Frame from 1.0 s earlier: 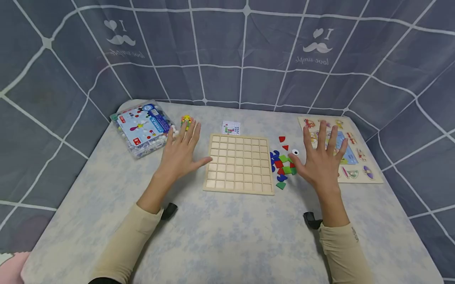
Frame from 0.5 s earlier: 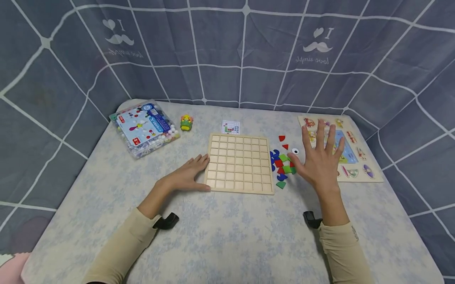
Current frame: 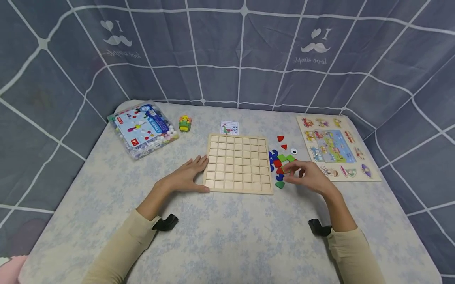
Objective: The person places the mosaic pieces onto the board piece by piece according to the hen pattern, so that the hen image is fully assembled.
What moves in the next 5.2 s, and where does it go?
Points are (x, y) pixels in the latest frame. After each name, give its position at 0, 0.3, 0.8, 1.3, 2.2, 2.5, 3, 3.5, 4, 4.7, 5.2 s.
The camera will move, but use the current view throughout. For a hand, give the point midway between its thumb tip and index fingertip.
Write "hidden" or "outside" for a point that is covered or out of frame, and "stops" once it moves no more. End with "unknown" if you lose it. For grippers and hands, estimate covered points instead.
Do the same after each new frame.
red quarter-circle mosaic piece: (281, 138) (281, 138) (281, 138) (280, 138) (280, 139) (280, 139) (279, 138) (278, 139) (263, 137) (238, 139) (226, 141)
right hand: (281, 174) (281, 180) (282, 154) (279, 139) (279, 139) (279, 140) (278, 140) (276, 139) (261, 138) (235, 141) (223, 142)

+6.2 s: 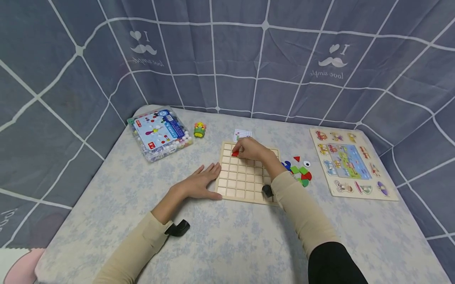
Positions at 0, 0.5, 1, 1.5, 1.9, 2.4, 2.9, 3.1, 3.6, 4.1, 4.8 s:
white eye mosaic piece: (307, 164) (307, 164) (307, 164) (307, 164) (307, 164) (307, 164) (309, 164) (309, 165) (309, 165) (307, 164) (292, 159)
right hand: (233, 154) (233, 154) (240, 156) (268, 155) (285, 160) (301, 164) (304, 165) (305, 165) (305, 166) (304, 165) (289, 161)

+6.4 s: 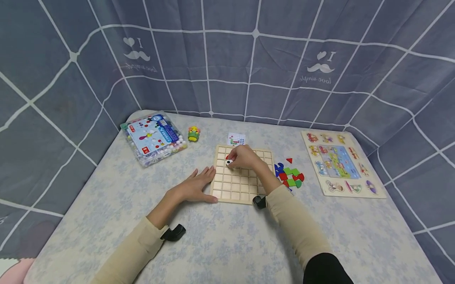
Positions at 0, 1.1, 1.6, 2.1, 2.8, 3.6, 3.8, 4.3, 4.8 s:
right hand: (226, 164) (226, 165) (240, 160) (258, 160) (277, 156) (287, 160) stops

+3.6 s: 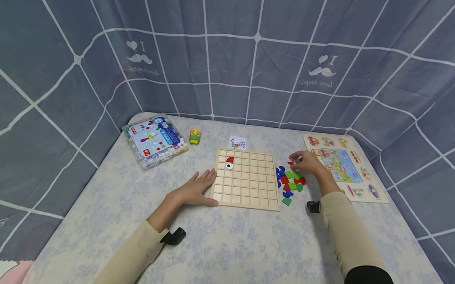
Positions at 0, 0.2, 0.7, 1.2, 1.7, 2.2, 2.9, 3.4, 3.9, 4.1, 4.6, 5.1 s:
red triangle mosaic piece: (291, 163) (290, 163) (291, 163) (291, 163) (291, 163) (285, 162) (267, 161) (247, 161) (227, 163) (223, 163) stops
right hand: (288, 163) (287, 163) (288, 165) (289, 166) (289, 166) (282, 163) (263, 163) (244, 163) (224, 165) (220, 165) stops

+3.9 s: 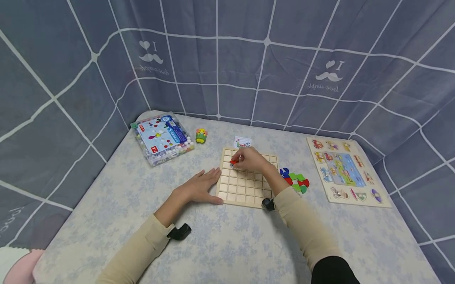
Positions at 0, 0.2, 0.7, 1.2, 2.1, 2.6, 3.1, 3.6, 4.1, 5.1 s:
right hand: (230, 164) (226, 164) (225, 165) (225, 166) (248, 167) (269, 167) (289, 175) (290, 178) (291, 177) (282, 174)

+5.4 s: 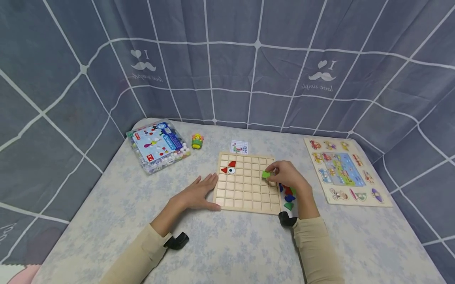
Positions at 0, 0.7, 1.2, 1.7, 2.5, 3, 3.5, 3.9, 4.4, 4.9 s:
light green square mosaic piece: (266, 175) (232, 171) (228, 176) stops
right hand: (264, 177) (229, 174) (225, 177) (228, 178) (228, 179) (236, 175) (268, 172) (292, 176) (294, 177) (296, 178)

